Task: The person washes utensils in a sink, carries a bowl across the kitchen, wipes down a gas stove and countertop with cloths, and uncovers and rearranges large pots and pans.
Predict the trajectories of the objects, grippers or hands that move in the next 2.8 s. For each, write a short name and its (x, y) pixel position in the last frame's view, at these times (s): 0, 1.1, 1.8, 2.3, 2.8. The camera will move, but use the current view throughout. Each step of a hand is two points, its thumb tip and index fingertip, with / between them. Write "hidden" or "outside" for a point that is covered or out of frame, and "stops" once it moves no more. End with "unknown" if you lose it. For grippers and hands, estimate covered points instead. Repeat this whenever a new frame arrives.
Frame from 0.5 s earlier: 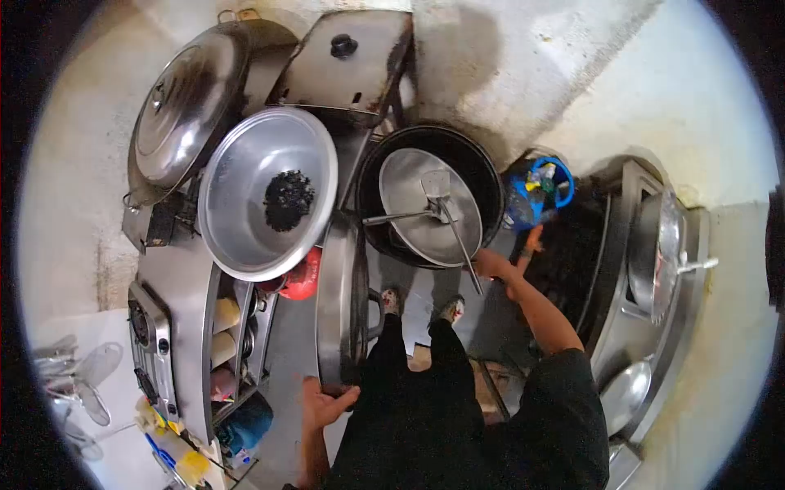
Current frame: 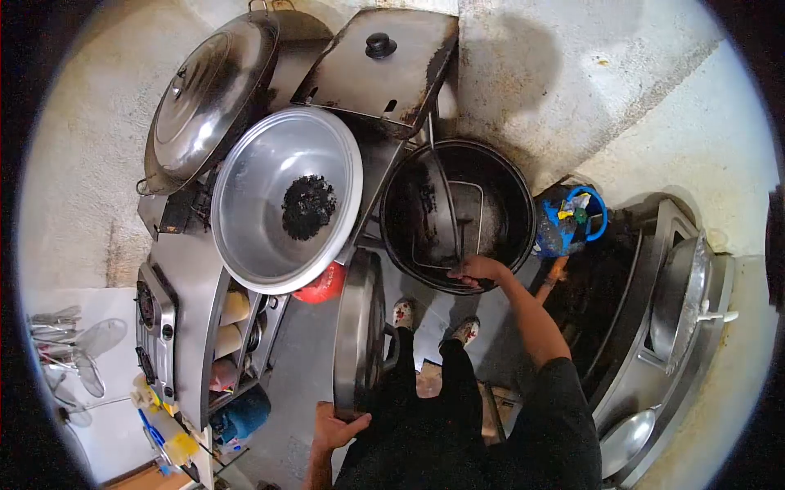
large steel pot lid: (359, 333) (383, 324) stops
steel wok with scorched underside: (434, 208) (459, 228) (479, 224) (477, 202) (470, 212)
long steel ladle: (430, 135) (459, 159) stops
left hand: (367, 415)/(360, 417) (387, 398)/(377, 401) stops
right hand: (452, 276)/(466, 280) (459, 288)/(471, 298) (478, 268)/(482, 284) (477, 222)/(478, 241) (446, 245)/(449, 253)

